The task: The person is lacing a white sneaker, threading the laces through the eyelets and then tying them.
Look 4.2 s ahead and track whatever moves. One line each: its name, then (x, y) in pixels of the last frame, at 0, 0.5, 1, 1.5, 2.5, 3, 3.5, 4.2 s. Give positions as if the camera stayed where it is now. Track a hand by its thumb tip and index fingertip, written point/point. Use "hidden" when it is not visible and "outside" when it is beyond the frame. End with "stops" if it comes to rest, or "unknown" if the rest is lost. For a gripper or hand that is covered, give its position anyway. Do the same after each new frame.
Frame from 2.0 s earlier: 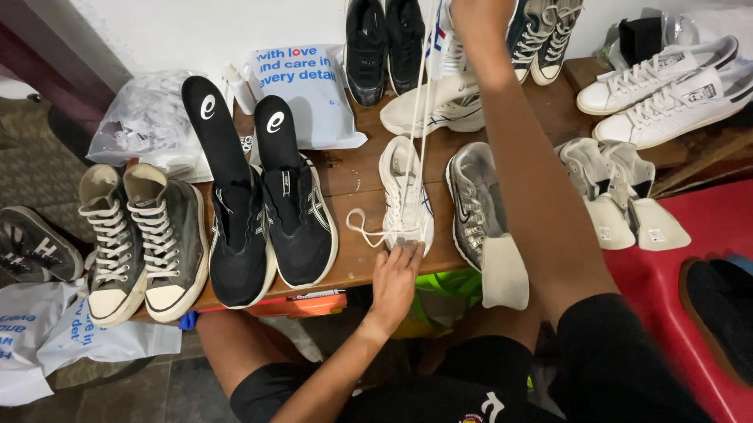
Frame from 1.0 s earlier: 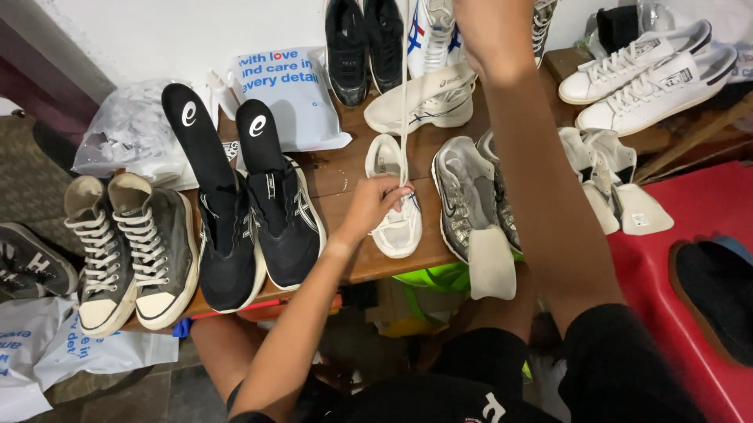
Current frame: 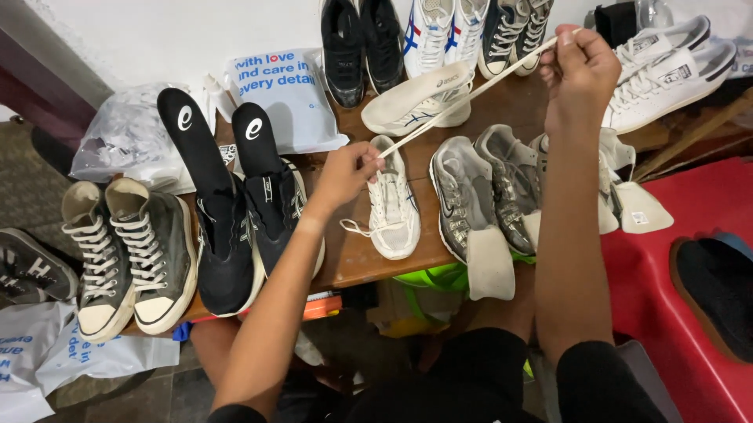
white shoelace: (453, 107) (409, 175) (398, 170) (381, 202) (389, 161) (384, 163) (385, 160) (374, 141)
left hand: (381, 164)/(380, 167) (390, 143)/(392, 149) (400, 151)/(402, 154) (399, 256)/(411, 235) (396, 273)/(403, 248) (412, 260)/(407, 233) (412, 253)/(394, 220) (372, 112)/(370, 93)
right hand: (566, 36)/(561, 30) (442, 176)/(436, 170) (389, 197)/(385, 187) (386, 187)/(382, 180) (384, 95)/(380, 94) (371, 101)/(368, 102) (376, 99)/(373, 101) (372, 89)/(366, 87)

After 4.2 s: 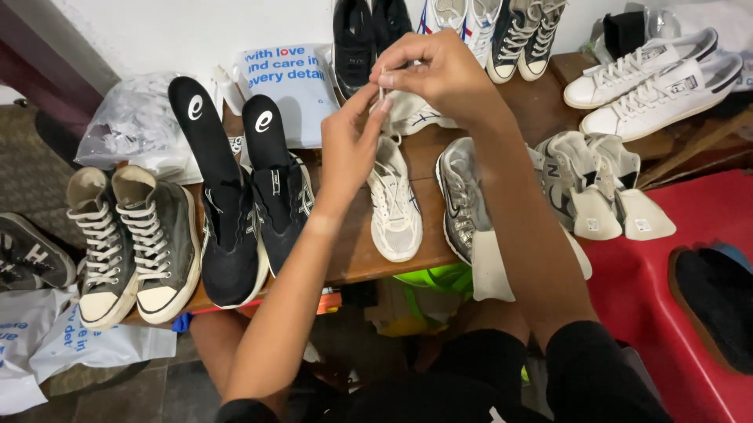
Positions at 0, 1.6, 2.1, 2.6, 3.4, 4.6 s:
white shoelace: (386, 135) (273, 138) (402, 106) (408, 106) (369, 130) (391, 210)
right hand: (387, 83)/(381, 80) (390, 208)/(385, 205) (388, 215)/(387, 217) (392, 224)/(388, 224) (415, 205)/(403, 202) (490, 111)/(469, 120)

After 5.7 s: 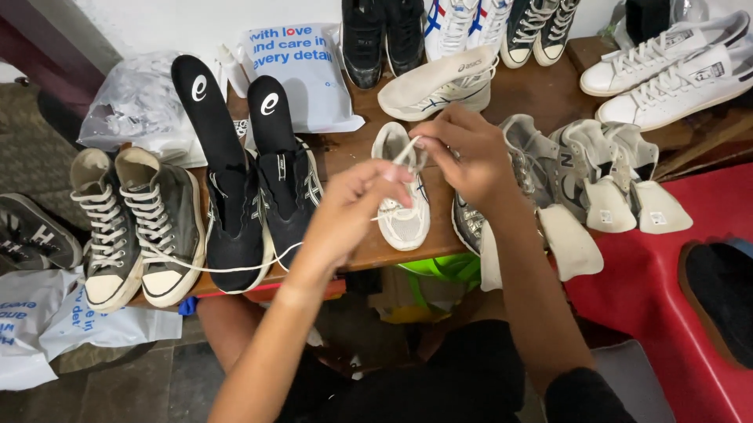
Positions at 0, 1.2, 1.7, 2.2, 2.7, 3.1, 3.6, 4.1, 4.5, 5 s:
white shoelace: (394, 176) (314, 197) (304, 231) (305, 232) (304, 230) (307, 230) (308, 228) (309, 230) stops
left hand: (392, 172)/(411, 176) (374, 200)/(378, 178) (376, 205)/(378, 205) (378, 210)/(380, 208) (380, 210)/(382, 212) (383, 207)/(385, 210) (380, 196)/(392, 190) (387, 200)/(391, 193) (399, 202)/(395, 195) (396, 200)/(395, 198)
right hand: (420, 138)/(413, 138) (384, 191)/(374, 190) (399, 202)/(394, 201) (398, 205)/(392, 202) (399, 205)/(392, 200) (396, 207)/(390, 201) (403, 200)/(404, 199) (405, 197)/(405, 197) (406, 196)/(406, 196) (412, 198)/(410, 196)

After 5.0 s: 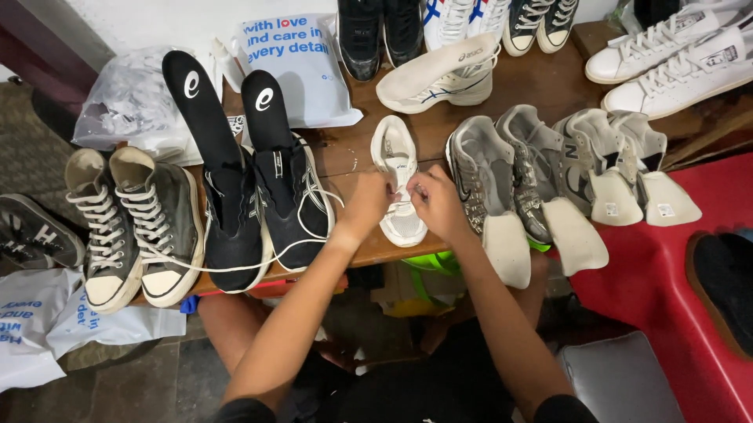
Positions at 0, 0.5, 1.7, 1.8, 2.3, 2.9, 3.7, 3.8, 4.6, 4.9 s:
white shoelace: (312, 230) (314, 228) (417, 188) (420, 187) (391, 204) (402, 192) (392, 204) (390, 205) (401, 190) (406, 148)
left hand: (396, 196)/(395, 194) (394, 197)/(396, 192) (390, 193)/(395, 193) (387, 195)/(391, 195) (387, 192)/(396, 196) (385, 191)/(393, 194) (387, 203)/(388, 194) (385, 203)/(388, 192) (398, 198)/(399, 190) (393, 159)/(395, 152)
right hand: (412, 194)/(409, 192) (405, 173)/(397, 171) (564, 135)/(559, 139) (608, 129)/(603, 128) (405, 200)/(400, 198) (482, 147)/(485, 146) (402, 202)/(401, 197) (402, 202)/(402, 199) (412, 189)/(411, 187) (433, 155)/(424, 152)

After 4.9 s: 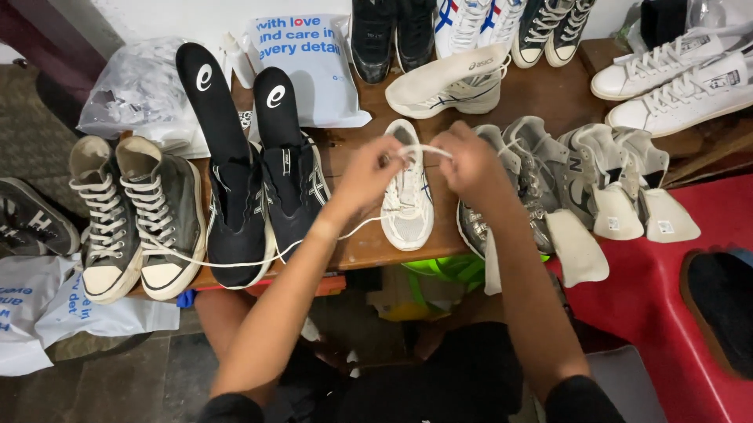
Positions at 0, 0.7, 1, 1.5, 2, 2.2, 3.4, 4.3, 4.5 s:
white shoelace: (418, 150) (336, 169) (349, 202) (436, 179) (484, 175) (494, 169) (432, 168) (373, 208) (358, 206)
left hand: (404, 161)/(406, 154) (257, 113)/(249, 99) (299, 143)/(296, 121) (406, 197)/(422, 189) (428, 206)/(432, 202) (447, 196)/(454, 201) (329, 182)/(334, 198) (296, 204)/(299, 216) (301, 200)/(305, 204)
right hand: (444, 159)/(436, 155) (376, 208)/(370, 182) (386, 210)/(375, 205) (475, 136)/(463, 137) (601, 102)/(574, 116) (580, 117)/(556, 125) (570, 146)/(581, 133) (469, 184)/(467, 180) (432, 201)/(431, 196)

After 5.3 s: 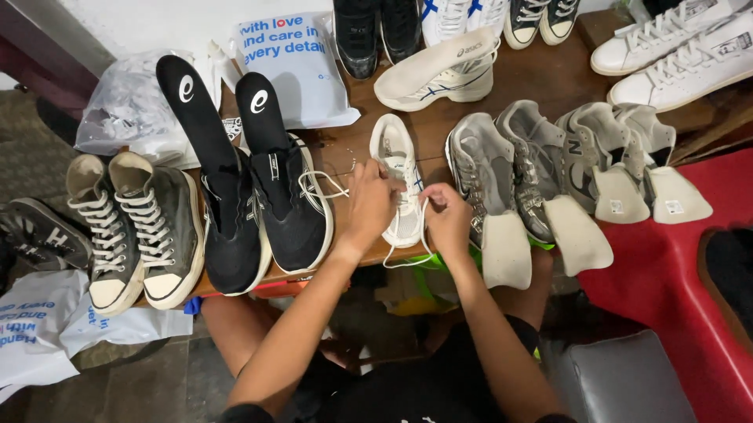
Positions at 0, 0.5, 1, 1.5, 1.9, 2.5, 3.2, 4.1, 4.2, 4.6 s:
white shoelace: (414, 229) (413, 230) (417, 230) (411, 229) (412, 229) (440, 191) (450, 169) (338, 174) (324, 169) (310, 185)
left hand: (396, 194)/(404, 193) (403, 196)/(405, 194) (404, 196)/(406, 194) (403, 197)/(408, 193) (404, 197)/(406, 194) (398, 195)/(401, 195) (392, 193)/(397, 195) (272, 147)/(272, 141) (230, 139)/(229, 137) (370, 188)/(373, 178)
right hand: (420, 201)/(420, 197) (421, 202)/(422, 196) (429, 200)/(432, 196) (417, 200)/(421, 199) (413, 198)/(419, 197) (481, 174)/(483, 174) (520, 125)/(514, 109) (414, 188)/(418, 194) stops

